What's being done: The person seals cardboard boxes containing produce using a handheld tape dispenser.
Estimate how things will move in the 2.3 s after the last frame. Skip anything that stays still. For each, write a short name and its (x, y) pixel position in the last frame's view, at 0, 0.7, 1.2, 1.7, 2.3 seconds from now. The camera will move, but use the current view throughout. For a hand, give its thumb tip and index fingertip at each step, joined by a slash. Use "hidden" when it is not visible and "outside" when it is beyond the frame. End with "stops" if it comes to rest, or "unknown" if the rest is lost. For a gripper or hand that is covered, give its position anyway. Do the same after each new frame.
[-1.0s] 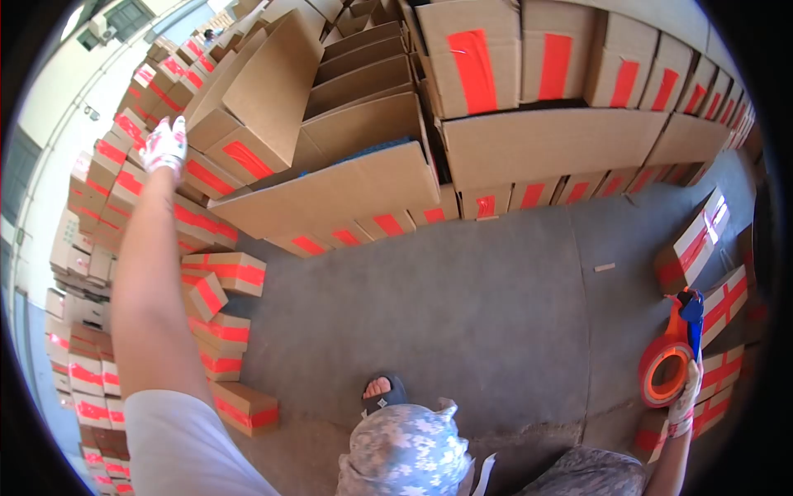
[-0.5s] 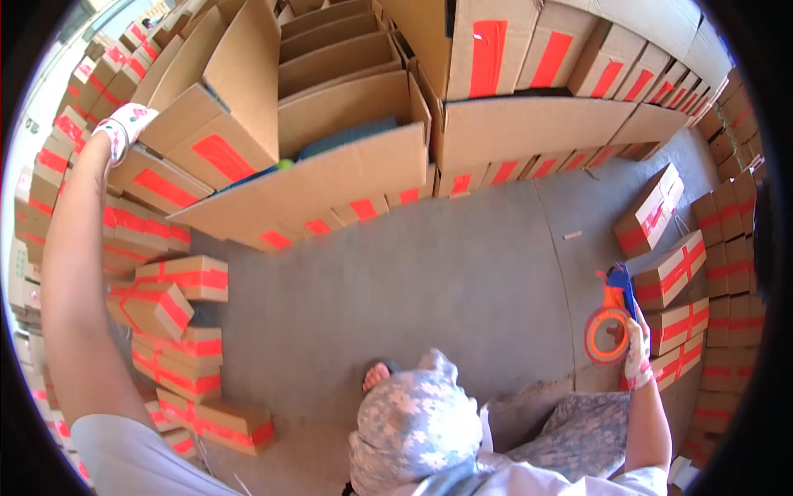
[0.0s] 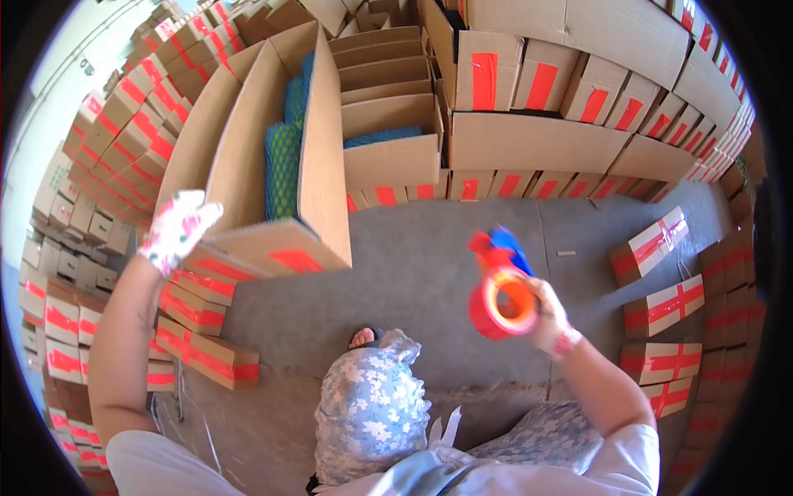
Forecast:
tape dispenser with red tape: (502, 288) (358, 166) (321, 182) (287, 357) (348, 342)
open cardboard box of produce: (280, 161) (270, 169) (253, 198) (245, 338) (293, 348)
open cardboard box of produce: (201, 155) (194, 155) (184, 188) (181, 329) (246, 356)
left hand: (218, 211)/(200, 199) (229, 169)/(217, 159) (183, 173)/(174, 168) (191, 354)/(182, 360) (270, 370)/(262, 373)
right hand: (530, 276)/(506, 276) (371, 173)/(355, 163) (327, 201)/(319, 190) (298, 365)/(286, 362) (356, 349)/(353, 338)

